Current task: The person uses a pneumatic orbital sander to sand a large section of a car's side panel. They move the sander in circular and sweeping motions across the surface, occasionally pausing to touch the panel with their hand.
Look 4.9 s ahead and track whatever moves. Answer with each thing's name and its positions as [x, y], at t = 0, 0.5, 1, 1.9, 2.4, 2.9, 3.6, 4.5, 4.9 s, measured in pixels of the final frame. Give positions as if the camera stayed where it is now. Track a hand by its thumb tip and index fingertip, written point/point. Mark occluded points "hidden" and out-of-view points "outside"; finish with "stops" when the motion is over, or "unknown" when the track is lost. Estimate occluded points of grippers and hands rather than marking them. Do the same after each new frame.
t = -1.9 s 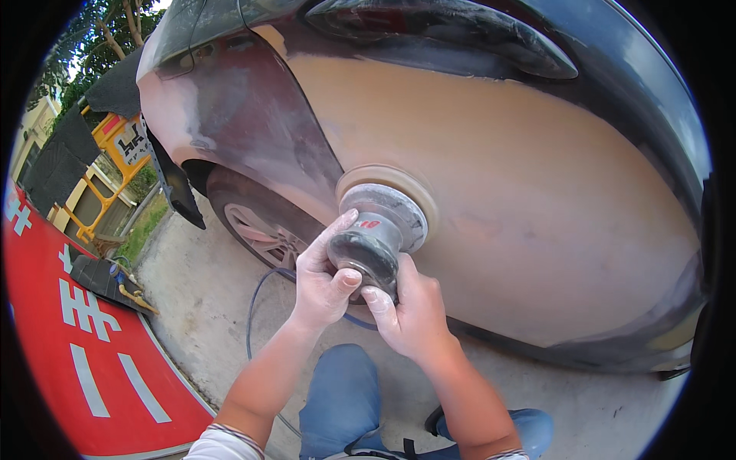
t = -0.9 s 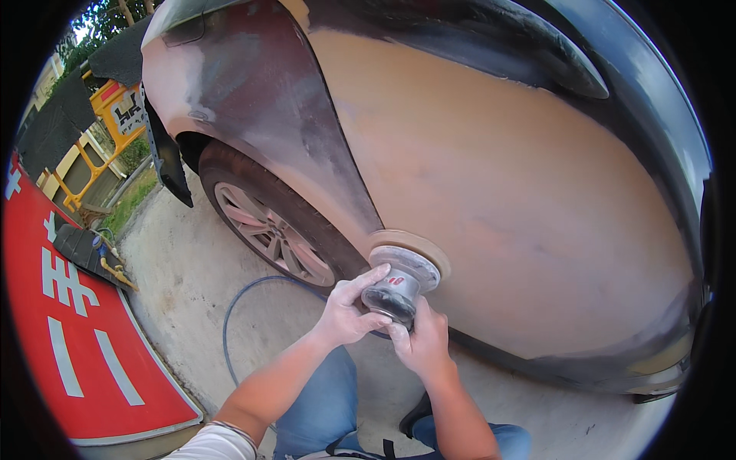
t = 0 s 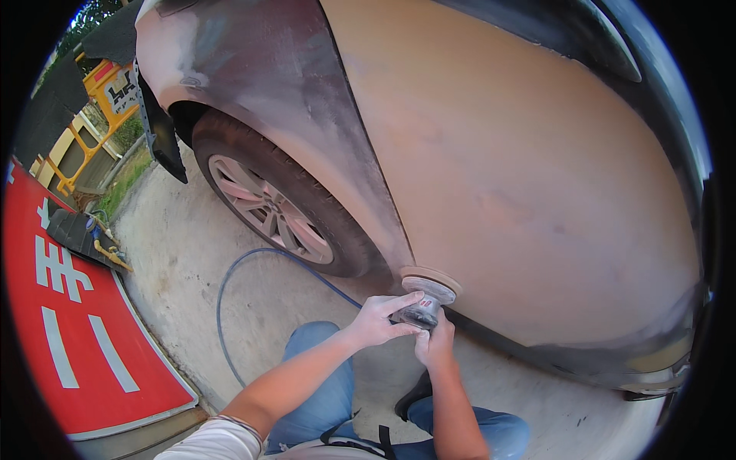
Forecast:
grey pneumatic orbital sander with blue hose: [424, 301] [428, 297] [437, 292] [425, 282] [431, 284] [463, 290] [449, 283] [462, 257] [476, 295]
left hand: [415, 333]/[422, 292] [423, 335]/[433, 286] [432, 337]/[444, 280] [423, 332]/[425, 265] [430, 333]/[433, 268] [455, 342]/[471, 277] [442, 335]/[456, 270] [457, 325]/[468, 240] [469, 344]/[496, 282]
right hand: [416, 323]/[423, 308] [419, 324]/[429, 308] [428, 324]/[434, 303] [405, 320]/[434, 309] [417, 326]/[438, 311] [456, 332]/[449, 299] [435, 323]/[434, 289] [442, 315]/[433, 278] [467, 329]/[439, 300]

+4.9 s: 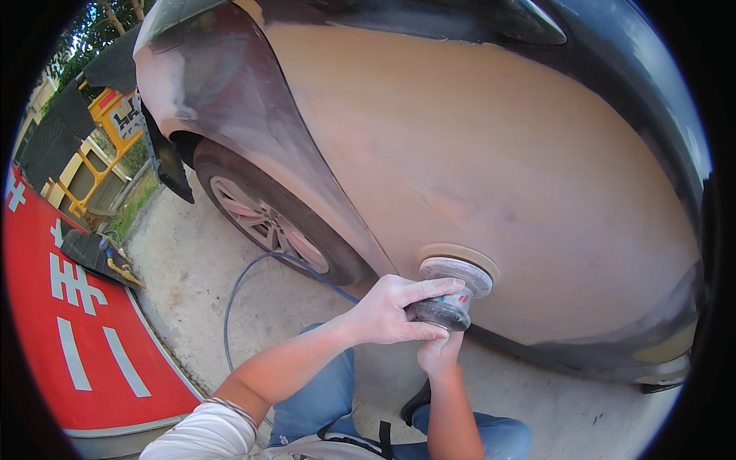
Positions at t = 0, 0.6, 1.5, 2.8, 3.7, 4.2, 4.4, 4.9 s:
grey pneumatic orbital sander with blue hose: [450, 292] [430, 302] [442, 260] [395, 257] [396, 251] [388, 250] [388, 249] [375, 233]
left hand: [445, 341]/[466, 278] [423, 341]/[438, 296] [460, 305]/[456, 292] [376, 255]/[371, 265] [387, 252]/[379, 262] [380, 251]/[375, 258] [376, 249]/[372, 258] [361, 234]/[356, 239]
right hand: [440, 325]/[419, 300] [422, 333]/[413, 314] [421, 303]/[424, 295] [671, 297]/[673, 289] stops

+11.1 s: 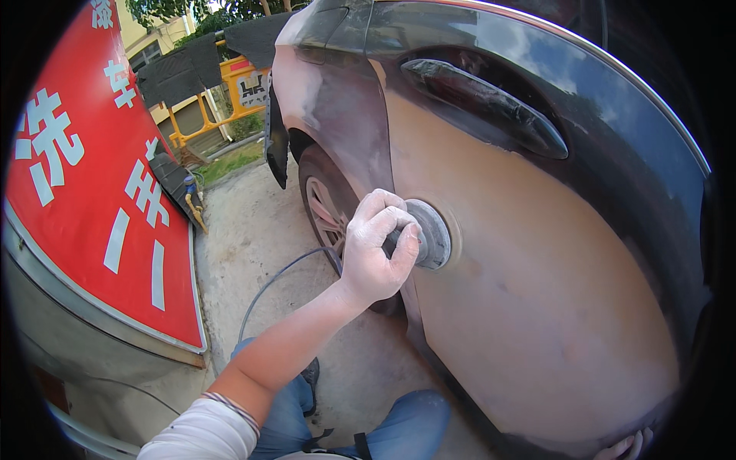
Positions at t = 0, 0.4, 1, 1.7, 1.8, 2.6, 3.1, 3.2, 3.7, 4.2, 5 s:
grey pneumatic orbital sander with blue hose: [422, 236] [460, 261] [457, 311] [455, 342] [455, 337] [440, 341] [449, 311] [445, 325] [449, 299] [447, 310] [444, 323]
left hand: [412, 228]/[410, 231] [456, 262]/[447, 262] [447, 311]/[438, 317] [434, 368]/[441, 333] [433, 363]/[440, 325] [419, 361]/[429, 329] [428, 343]/[438, 298] [424, 351]/[436, 312] [428, 335]/[438, 287] [432, 339]/[445, 289] [422, 350]/[434, 310]

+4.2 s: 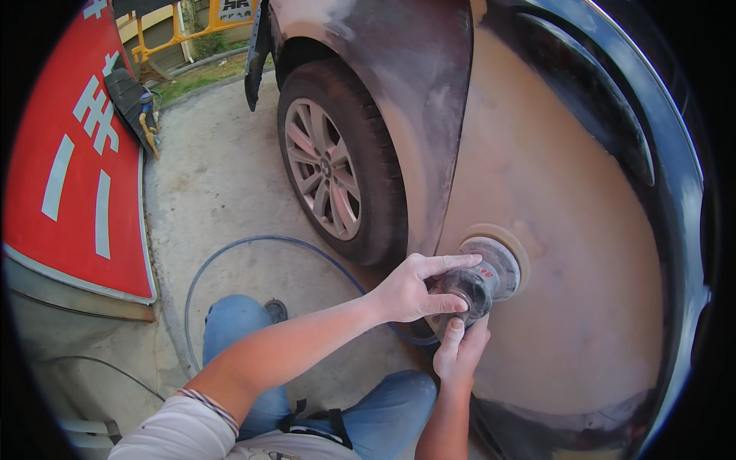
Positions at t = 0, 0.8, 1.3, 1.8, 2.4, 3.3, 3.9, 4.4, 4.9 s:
grey pneumatic orbital sander with blue hose: [478, 279] [454, 288] [488, 339] [498, 373] [424, 431] [413, 444] [412, 438] [417, 431] [417, 428]
black car door with beige filler: [577, 236] [577, 236] [577, 236] [574, 245] [578, 275] [575, 275] [577, 266] [583, 252] [578, 243]
left hand: [464, 311]/[478, 257] [433, 317]/[448, 274] [496, 325]/[523, 289] [615, 159]/[602, 115] [620, 170]/[601, 129] [627, 171]/[596, 124] [621, 169]/[598, 125] [588, 127]/[601, 101] outside
right hand: [457, 314]/[463, 298] [423, 312]/[444, 303] [458, 347]/[502, 344] [471, 375]/[507, 388] [405, 423]/[431, 451] [383, 442]/outside [389, 437]/outside [395, 424]/outside [394, 422]/[428, 459]

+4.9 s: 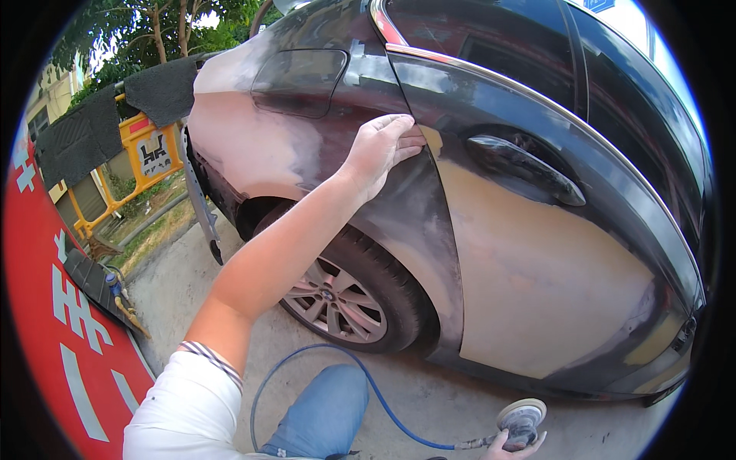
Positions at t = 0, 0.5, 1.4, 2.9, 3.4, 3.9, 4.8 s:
grey pneumatic orbital sander with blue hose: [521, 422] [510, 421] [509, 409] [479, 299] [487, 304] [550, 351] [569, 369]
left hand: [407, 118]/[415, 119] [418, 116]/[432, 123] [423, 100]/[415, 121] [437, 117]/[427, 135] [437, 119]/[425, 139] [533, 187]/[535, 163] [540, 199]/[534, 175]
right hand: [503, 430]/[544, 432] [498, 431]/[538, 427] [491, 422]/[532, 412] [461, 303]/[489, 302] [471, 306]/[506, 297] [563, 360]/[561, 359] [589, 391]/[572, 372]

